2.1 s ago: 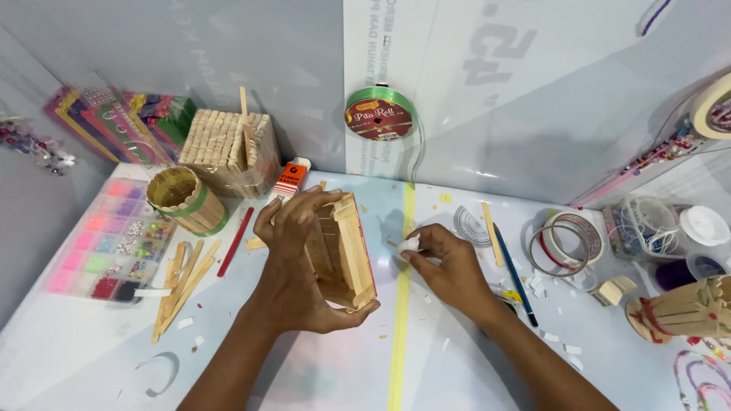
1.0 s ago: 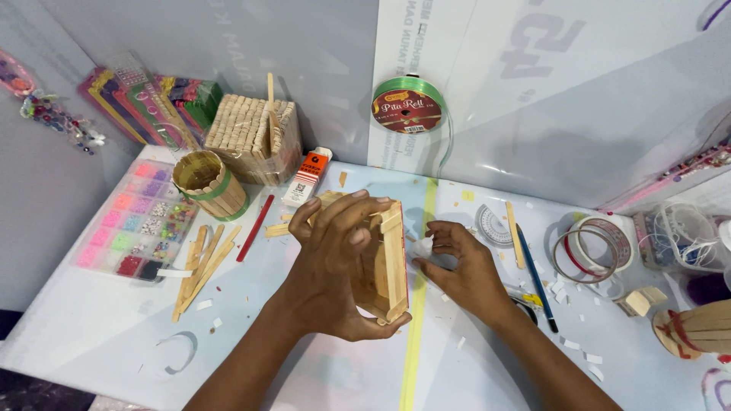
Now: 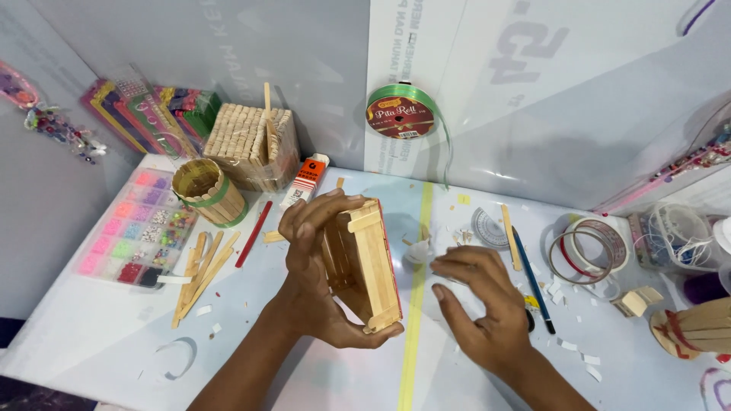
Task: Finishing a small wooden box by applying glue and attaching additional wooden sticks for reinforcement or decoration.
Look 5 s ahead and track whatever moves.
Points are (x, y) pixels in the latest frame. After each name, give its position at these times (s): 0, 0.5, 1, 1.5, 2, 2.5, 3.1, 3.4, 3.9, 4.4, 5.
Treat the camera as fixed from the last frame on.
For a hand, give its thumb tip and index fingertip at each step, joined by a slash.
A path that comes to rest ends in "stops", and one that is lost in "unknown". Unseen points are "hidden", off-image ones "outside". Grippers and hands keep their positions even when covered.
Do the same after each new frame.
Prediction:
square wooden popsicle-stick box: (360, 264) (363, 266) (364, 265) (367, 267) (368, 266) (382, 249) (408, 237) (418, 245) (425, 258) (419, 259) (418, 257)
left hand: (402, 325)/(311, 227) (404, 324)/(317, 231) (406, 323)/(321, 238) (408, 326)/(329, 236) (412, 324)/(352, 266) (417, 292)/(439, 265) (436, 325)/(384, 185) (370, 235)/(375, 187) (382, 257)/(382, 218) (378, 249)/(381, 217) (377, 244)/(381, 216)
right hand: (438, 287)/(434, 267) (418, 314)/(400, 297) (422, 313)/(402, 299) (423, 310)/(403, 300) (428, 306)/(405, 299) (412, 298)/(413, 277) (444, 279)/(436, 256) (458, 285)/(446, 256) (461, 293)/(447, 265) (459, 288)/(446, 273) (459, 285)/(445, 271)

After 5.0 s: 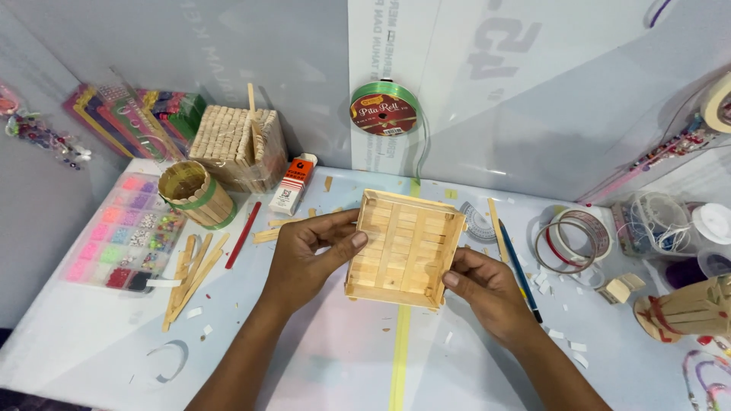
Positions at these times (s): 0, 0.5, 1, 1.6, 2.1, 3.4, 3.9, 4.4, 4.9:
square wooden popsicle-stick box: (404, 250) (407, 254) (403, 272) (419, 295) (416, 304) (419, 297) (417, 300) (420, 307) (424, 311)
left hand: (363, 238)/(366, 211) (370, 247)/(372, 215) (382, 266)/(385, 230) (414, 288)/(413, 253) (404, 269)/(405, 243) (386, 355)/(406, 217) (408, 366)/(413, 232) (423, 364)/(430, 257) (420, 373)/(422, 250)
right hand: (446, 276)/(432, 263) (447, 277)/(432, 254) (464, 272)/(466, 226) (441, 268)/(431, 243) (437, 257)/(432, 243) (433, 252)/(425, 238) (440, 256)/(431, 240) (440, 263)/(432, 249) (448, 258)/(433, 247)

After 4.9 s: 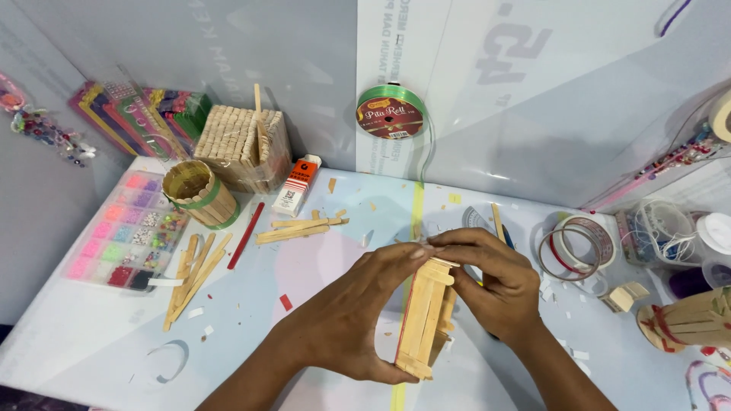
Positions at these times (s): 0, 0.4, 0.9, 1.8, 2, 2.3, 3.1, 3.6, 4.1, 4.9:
square wooden popsicle-stick box: (426, 316) (428, 321) (423, 304) (420, 299) (421, 300) (415, 298) (370, 270) (367, 310) (374, 307) (371, 292)
left hand: (421, 379)/(425, 255) (422, 381)/(425, 265) (424, 368)/(418, 264) (432, 358)/(423, 267) (431, 364)/(424, 266) (418, 359)/(415, 251) (368, 348)/(316, 196) (371, 372)/(372, 235) (374, 371)/(388, 245) (375, 364)/(368, 218)
right hand: (451, 263)/(436, 251) (450, 265)/(434, 254) (462, 270)/(462, 263) (426, 284)/(424, 280) (428, 281)/(425, 281) (428, 295)/(445, 257) (478, 242)/(480, 197) (394, 387)/(414, 233) (386, 377)/(389, 242) (390, 362)/(401, 216)

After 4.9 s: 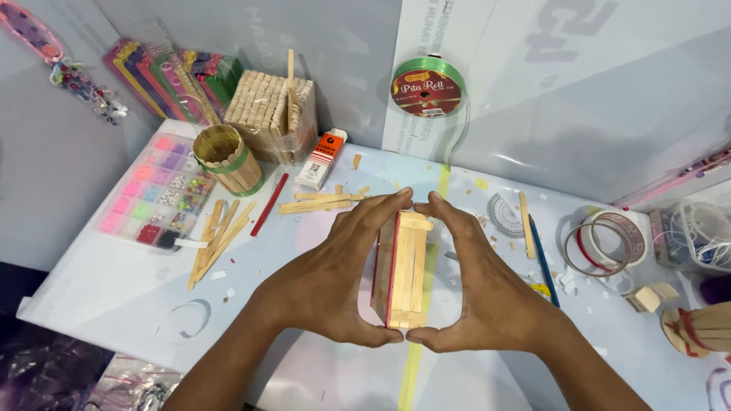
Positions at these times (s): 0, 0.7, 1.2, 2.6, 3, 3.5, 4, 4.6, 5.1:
square wooden popsicle-stick box: (401, 269) (321, 295) (318, 298) (373, 237) (384, 249) (403, 266) (415, 277) stops
small white glue bottle: hidden (406, 243) (406, 243) (434, 227) (451, 218) (459, 223) (462, 232) (457, 230) (455, 230)
left hand: (400, 340)/(406, 194) (227, 274)/(330, 154) (229, 255)/(348, 164) (393, 288)/(352, 194) (401, 306)/(372, 208) (412, 326)/(404, 219) (420, 339)/(415, 220) (422, 337)/(419, 220) (425, 334)/(416, 219)
right hand: (413, 340)/(437, 196) (432, 335)/(466, 178) (425, 330)/(462, 183) (424, 240)/(447, 243) (441, 229)/(444, 223) (452, 236)/(453, 212) (470, 240)/(463, 218) stops

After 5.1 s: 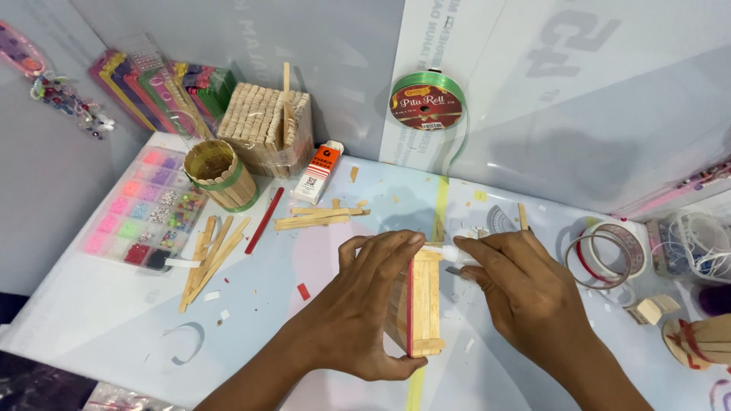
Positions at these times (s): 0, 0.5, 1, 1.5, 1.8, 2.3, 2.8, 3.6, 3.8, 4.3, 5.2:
small white glue bottle: (458, 253) (458, 254) (458, 255) (457, 255) (457, 254) (489, 248) (498, 243) (500, 244) (496, 251) (476, 258) (475, 258)
left hand: (428, 361)/(418, 243) (426, 361)/(416, 244) (428, 361)/(418, 244) (427, 359)/(416, 244) (427, 360)/(418, 244) (428, 362)/(413, 249) (429, 361)/(424, 260) (435, 356)/(432, 286) (436, 360)/(431, 283) stops
right hand: (468, 262)/(462, 238) (470, 261)/(461, 241) (469, 263)/(462, 241) (468, 262)/(461, 241) (469, 261)/(462, 242) (489, 261)/(485, 237) (495, 255)/(494, 228) (497, 261)/(502, 223) (490, 268)/(494, 234) (495, 265)/(477, 241) (512, 263)/(481, 242)

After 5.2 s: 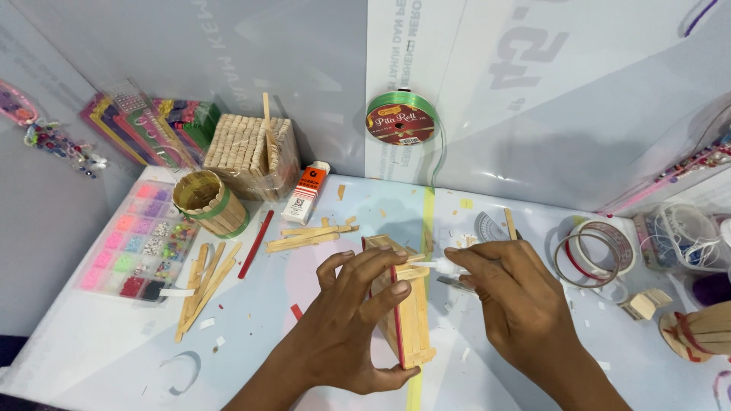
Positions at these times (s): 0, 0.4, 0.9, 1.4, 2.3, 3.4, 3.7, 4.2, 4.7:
square wooden popsicle-stick box: (405, 306) (404, 307) (405, 306) (404, 307) (403, 310) (406, 316) (410, 323) (414, 332) (415, 330)
small white glue bottle: (450, 266) (451, 267) (451, 267) (452, 267) (499, 236) (481, 251) (489, 273) (482, 286) (480, 289)
left hand: (424, 364)/(407, 289) (424, 364)/(409, 288) (424, 363)/(409, 289) (422, 364)/(409, 288) (421, 370)/(407, 293) (423, 384)/(404, 302) (413, 405)/(413, 310) outside/(420, 313) (416, 408)/(422, 310)
right hand: (487, 269)/(454, 250) (495, 270)/(455, 252) (496, 270)/(456, 253) (495, 270)/(455, 252) (496, 251)/(498, 217) (472, 265)/(474, 244) (463, 279)/(457, 284) (454, 296)/(433, 277) (455, 298)/(431, 280)

